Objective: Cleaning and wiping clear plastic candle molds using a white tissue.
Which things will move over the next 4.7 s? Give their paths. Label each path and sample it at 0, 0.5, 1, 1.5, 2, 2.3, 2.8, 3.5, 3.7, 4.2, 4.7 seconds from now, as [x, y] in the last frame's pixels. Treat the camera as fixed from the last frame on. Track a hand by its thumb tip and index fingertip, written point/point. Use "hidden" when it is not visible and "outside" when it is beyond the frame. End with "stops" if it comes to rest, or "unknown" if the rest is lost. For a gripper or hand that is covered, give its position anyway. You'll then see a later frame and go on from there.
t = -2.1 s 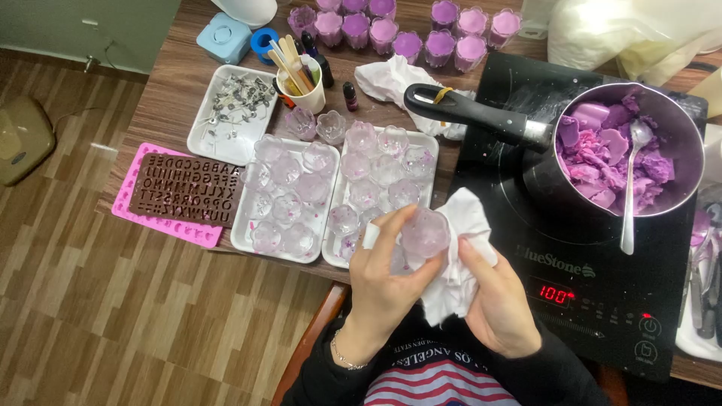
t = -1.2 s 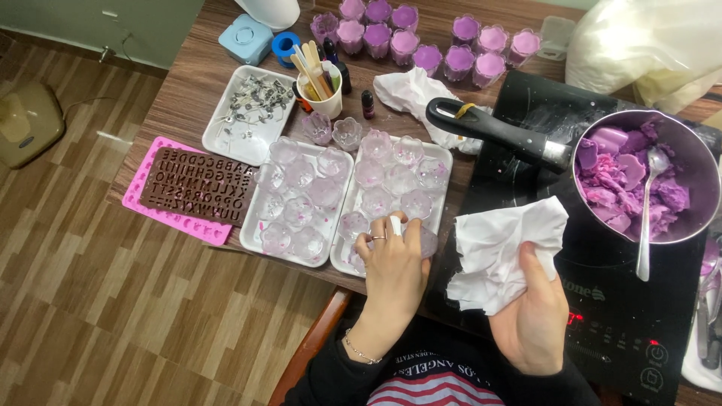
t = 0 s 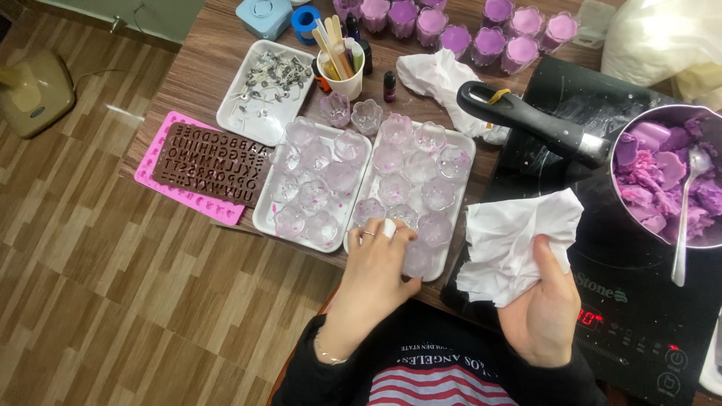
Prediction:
white tissue: [517, 245] [494, 260] [486, 266] [508, 242] [511, 242] [525, 234] [506, 252] [498, 236] [490, 231] [490, 254] [478, 277]
clear plastic flower mold: [414, 258] [443, 233] [453, 228] [477, 238] [474, 236] [489, 237] [487, 250] [494, 273] [487, 268] [483, 253] [477, 260]
left hand: [415, 278]/[412, 237] [453, 264]/[432, 207] [449, 246]/[432, 194] [456, 247]/[444, 201] [478, 252]/[451, 203] [502, 272]/[472, 212] [488, 278]/[481, 232] [500, 307]/[493, 243] [492, 296]/[484, 237] [487, 268]/[465, 222] [475, 277]/[464, 229]
right hand: [542, 240]/[525, 209] [484, 289]/[488, 248] [465, 293]/[485, 235] [489, 267]/[490, 233] [500, 267]/[487, 227] [514, 262]/[500, 219] [528, 243]/[486, 218] [521, 245]/[478, 233] [512, 241]/[472, 229] [496, 243]/[465, 231] [491, 245]/[458, 233]

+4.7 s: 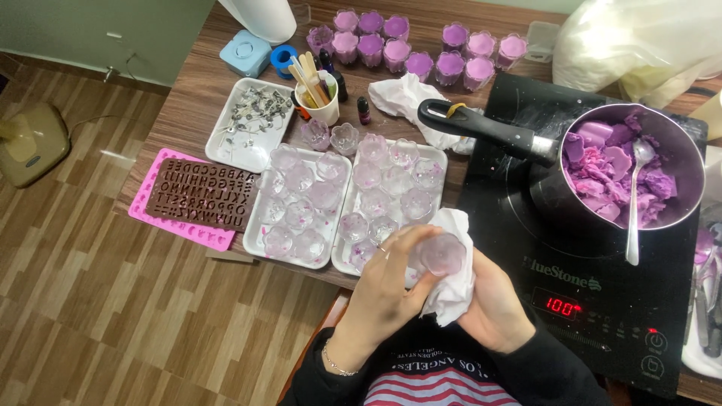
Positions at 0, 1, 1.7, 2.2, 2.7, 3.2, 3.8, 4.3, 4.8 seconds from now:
white tissue: [453, 276] [467, 241] [448, 240] [450, 239] [448, 258] [473, 255] [475, 262] [479, 267] [488, 260]
clear plastic flower mold: [440, 254] [399, 264] stops
clear flower mold with purple specks: [363, 255] hidden [362, 253] [365, 251] [418, 263] [436, 254] [445, 253] [447, 270] [457, 265]
left hand: [445, 272]/[428, 227] [399, 286]/[400, 242] [374, 270]/[352, 234] [382, 269]/[344, 223] [431, 294]/[415, 239] [442, 284]/[399, 222] [435, 278]/[416, 236] [448, 294]/[431, 239] [457, 293]/[443, 244]
right hand: [463, 244]/[432, 236] [494, 225]/[463, 211] [474, 223]/[443, 209] [477, 226]/[451, 211] [457, 266]/[438, 221] [460, 262]/[455, 211] [487, 250]/[442, 219] [470, 269]/[430, 222] [505, 246]/[445, 214]

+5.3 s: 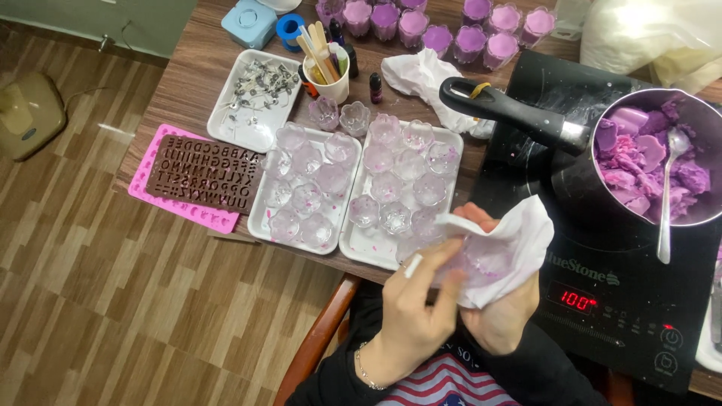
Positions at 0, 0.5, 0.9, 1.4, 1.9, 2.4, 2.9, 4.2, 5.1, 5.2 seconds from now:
white tissue: [517, 248] [504, 243] [496, 247] [482, 251] [463, 242] [464, 247] [469, 244] [434, 257] [433, 210] [440, 219]
clear flower mold with purple specks: [482, 261] [471, 257] [470, 266] [466, 267] [443, 260] [363, 245] [375, 243] hidden hidden hidden
left hand: [461, 271]/[455, 242] [477, 290]/[450, 246] [483, 297]/[452, 250] [477, 297]/[454, 247] [453, 290]/[429, 242] [378, 261]/[357, 219] [384, 258]/[369, 221] [374, 241]/[403, 232] [390, 242]/[394, 232] [417, 257]/[413, 242]
right hand: [534, 241]/[479, 212] [531, 248]/[475, 220] [521, 250]/[467, 227] [508, 248]/[459, 235] [467, 240]/[444, 230] [485, 225]/[447, 209] [493, 215]/[447, 196] [460, 259]/[455, 230] [478, 252]/[480, 215] [498, 254]/[462, 209]

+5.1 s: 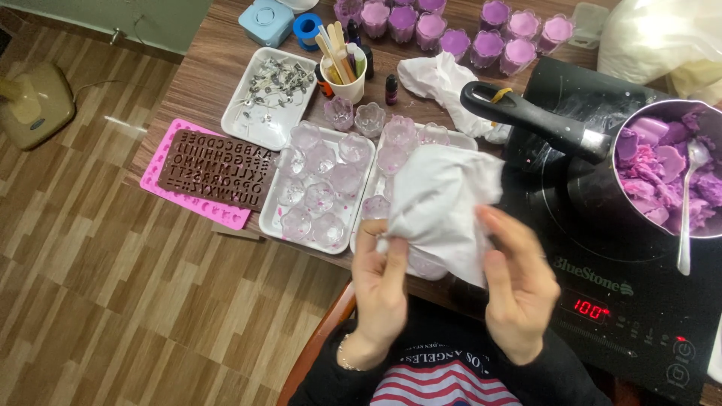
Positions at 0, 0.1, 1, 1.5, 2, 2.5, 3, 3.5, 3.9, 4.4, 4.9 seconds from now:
white tissue: [443, 209] [450, 218] [513, 212] [513, 215] [513, 216] [522, 216] [489, 224] [491, 227] [500, 235] [509, 237] [507, 260]
clear plastic flower mold: [437, 222] [437, 222] [437, 222] [437, 222] [437, 222] [446, 224] [456, 220] [469, 210] [492, 224] [487, 251] [450, 222]
left hand: [400, 239]/[403, 230] [426, 255]/[422, 241] [390, 231]/[382, 188] [386, 227]/[372, 188] [426, 239]/[420, 196] [448, 244]/[438, 193] [458, 237]/[434, 179] [465, 235]/[442, 176] [481, 245]/[472, 212] [497, 284]/[483, 217] [454, 241]/[442, 203]
right hand: [487, 251]/[491, 215] [508, 254]/[472, 209] [525, 226]/[526, 195] [527, 229]/[524, 202] [528, 231]/[525, 206] [541, 235]/[539, 204] [492, 262]/[493, 227] [509, 260]/[498, 210] [539, 225]/[498, 198] [531, 227]/[497, 248] [560, 238]/[523, 267]

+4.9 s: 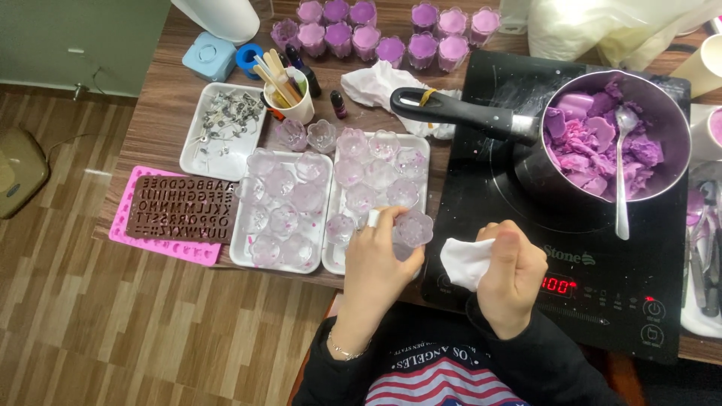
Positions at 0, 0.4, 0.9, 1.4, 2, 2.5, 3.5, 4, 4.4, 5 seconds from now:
white tissue: [466, 261] [474, 263] [473, 259] [472, 252] [433, 231] [449, 235] [458, 238] [472, 241] [450, 249] [476, 249]
clear plastic flower mold: [361, 198] [361, 198] [361, 198] [361, 201] [402, 230] [410, 241] [446, 233] [450, 244] [443, 242] [442, 244]
left hand: [420, 247]/[402, 211] [414, 245]/[399, 212] [408, 229]/[381, 204] [379, 210]/[342, 180] [419, 243]/[387, 201] [433, 270]/[375, 198] [442, 264]/[410, 210] [454, 268]/[433, 214] [448, 267]/[429, 214] [448, 262]/[424, 231]
right hand: [508, 233]/[484, 264] [521, 237]/[489, 263] [522, 236]/[490, 262] [528, 238]/[484, 252] [463, 258]/[434, 225] [454, 261]/[450, 218] [475, 255]/[452, 214] [493, 245]/[463, 213] [473, 263]/[454, 212] [461, 243]/[433, 224]

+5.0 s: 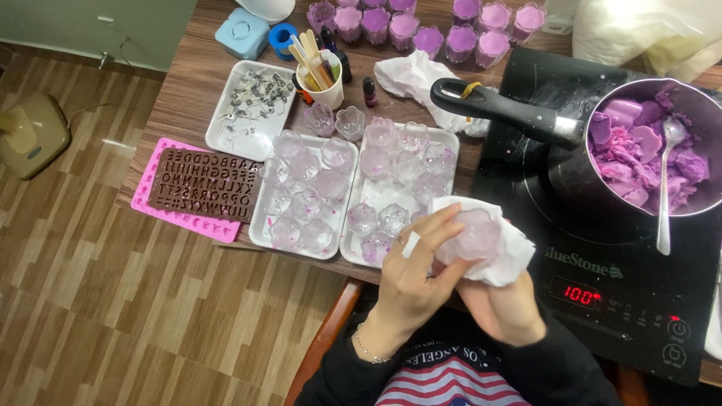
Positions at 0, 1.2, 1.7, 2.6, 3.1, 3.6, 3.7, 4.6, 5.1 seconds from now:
white tissue: [502, 246] [479, 221] [482, 211] [474, 205] [484, 203] [489, 204] [487, 206] [513, 239] [483, 228]
clear plastic flower mold: [472, 237] [375, 201] [374, 184] hidden hidden hidden hidden [384, 180] [384, 180]
clear plastic flower mold: [406, 167] [406, 167] [406, 167] [406, 167] [414, 163] [428, 177] [446, 190] [486, 235] [455, 227]
left hand: [475, 256]/[455, 222] [395, 214]/[365, 180] [397, 194]/[363, 172] [410, 187]/[407, 157] [418, 180]/[415, 173] [432, 197]/[418, 173] [444, 214]/[418, 158] [477, 260]/[456, 200] [469, 252]/[460, 188]
right hand: [487, 238]/[459, 217] [492, 219]/[471, 206] [495, 208]/[473, 197] [488, 199]/[465, 186] [499, 200]/[479, 188] [501, 212]/[490, 191] [489, 222]/[484, 191] [552, 231]/[489, 189] [489, 233]/[464, 225]

